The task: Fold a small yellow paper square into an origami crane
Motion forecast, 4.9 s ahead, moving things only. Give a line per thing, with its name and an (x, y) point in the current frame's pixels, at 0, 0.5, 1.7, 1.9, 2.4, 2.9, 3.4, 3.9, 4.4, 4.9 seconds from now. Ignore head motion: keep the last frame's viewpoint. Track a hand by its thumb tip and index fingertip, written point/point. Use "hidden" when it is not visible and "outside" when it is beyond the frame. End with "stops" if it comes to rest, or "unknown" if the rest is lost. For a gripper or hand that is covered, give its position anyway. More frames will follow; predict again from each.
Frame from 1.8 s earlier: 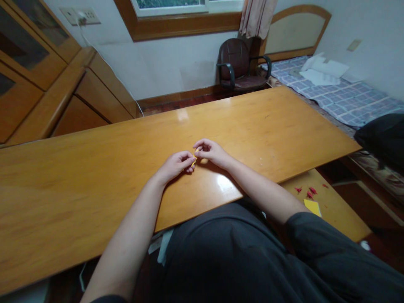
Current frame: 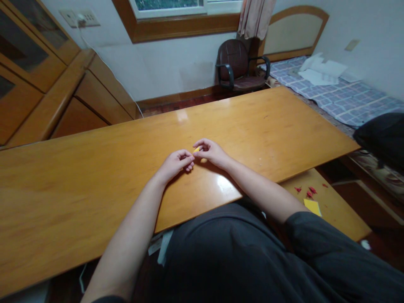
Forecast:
left hand: (196, 158)/(192, 160) (196, 158)/(192, 161) (195, 157)/(191, 158) (193, 154)/(190, 156) (191, 153)/(187, 153) (189, 152)/(187, 154) (192, 152)/(188, 154) (189, 151)/(188, 155) (186, 147)/(187, 153) (191, 151)/(188, 155)

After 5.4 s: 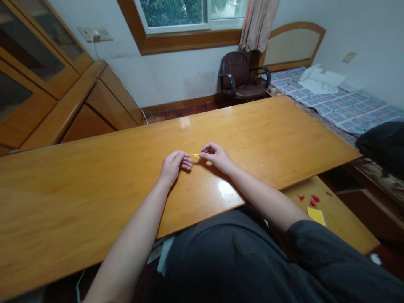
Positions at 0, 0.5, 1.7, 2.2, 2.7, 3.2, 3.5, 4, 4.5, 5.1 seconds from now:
left hand: (186, 152)/(188, 158) (195, 160)/(193, 162) (194, 159)/(191, 162) (182, 154)/(181, 156) (195, 160)/(194, 163) (195, 161)/(195, 164) (194, 159)/(194, 163) (194, 159)/(192, 159) (189, 157)/(188, 160) (193, 160)/(192, 161)
right hand: (199, 156)/(202, 152) (197, 159)/(199, 155) (200, 159)/(203, 154) (201, 155)/(205, 152) (199, 158)/(200, 155) (197, 160)/(198, 161) (198, 159)/(200, 160) (198, 158)/(200, 159) (201, 154)/(203, 155) (197, 158)/(199, 160)

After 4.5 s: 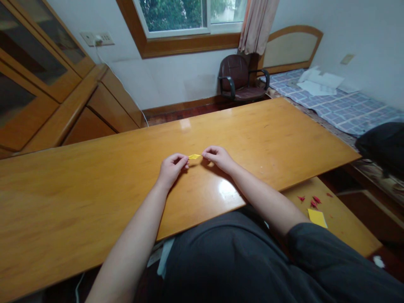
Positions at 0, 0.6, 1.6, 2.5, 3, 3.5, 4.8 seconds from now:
left hand: (189, 158)/(188, 161) (193, 161)/(192, 163) (192, 159)/(192, 159) (198, 162)/(197, 167) (198, 163)/(196, 164) (191, 160)/(192, 158) (193, 162)/(193, 161)

